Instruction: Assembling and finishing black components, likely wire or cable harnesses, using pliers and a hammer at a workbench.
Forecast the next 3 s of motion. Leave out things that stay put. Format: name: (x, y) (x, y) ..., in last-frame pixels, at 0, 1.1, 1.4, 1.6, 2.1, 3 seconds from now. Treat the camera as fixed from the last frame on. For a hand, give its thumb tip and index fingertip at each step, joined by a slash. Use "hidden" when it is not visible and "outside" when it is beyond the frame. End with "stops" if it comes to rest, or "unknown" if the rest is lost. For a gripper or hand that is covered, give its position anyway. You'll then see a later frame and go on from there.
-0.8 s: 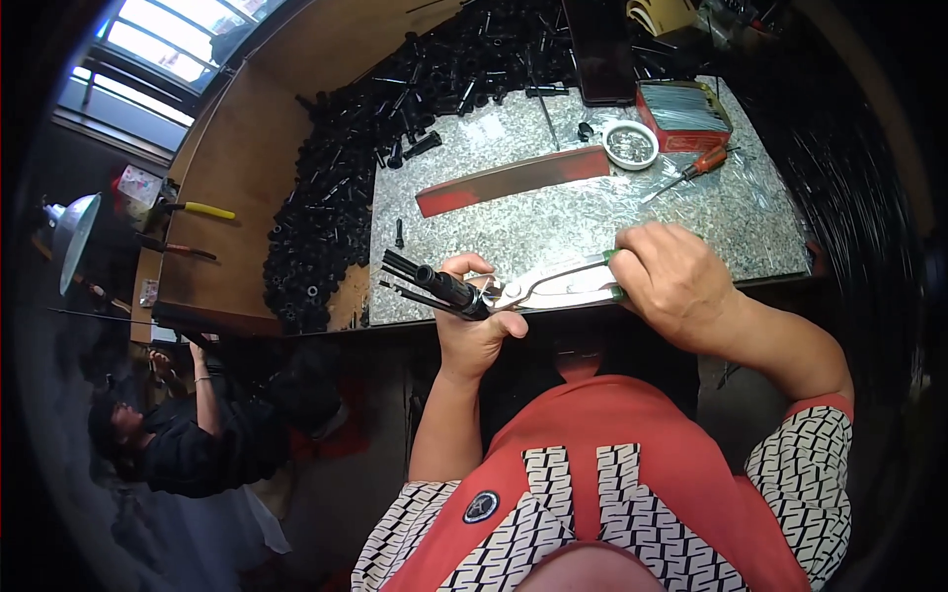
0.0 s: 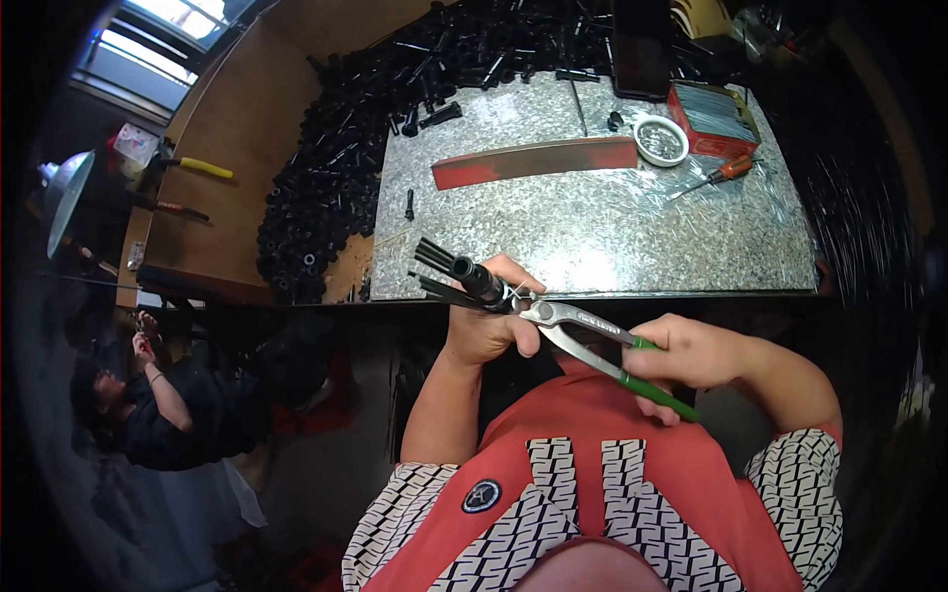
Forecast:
black umbrella rib bundle with plastic hub: (470, 281) (486, 268) (474, 270) (457, 270) (500, 279) (485, 269)
green-handled pincer pliers: (595, 342) (602, 307) (598, 302) (599, 303) (617, 303) (636, 254)
left hand: (533, 354)/(532, 285) (546, 340)/(530, 249) (553, 326)/(520, 268) (525, 324)/(501, 267) (563, 352)/(521, 276) (529, 322)/(526, 280)
right hand: (627, 373)/(628, 378) (644, 345)/(631, 331) (621, 332)/(636, 313) (624, 330)/(640, 307) (677, 306)/(678, 275) (687, 243)/(716, 230)

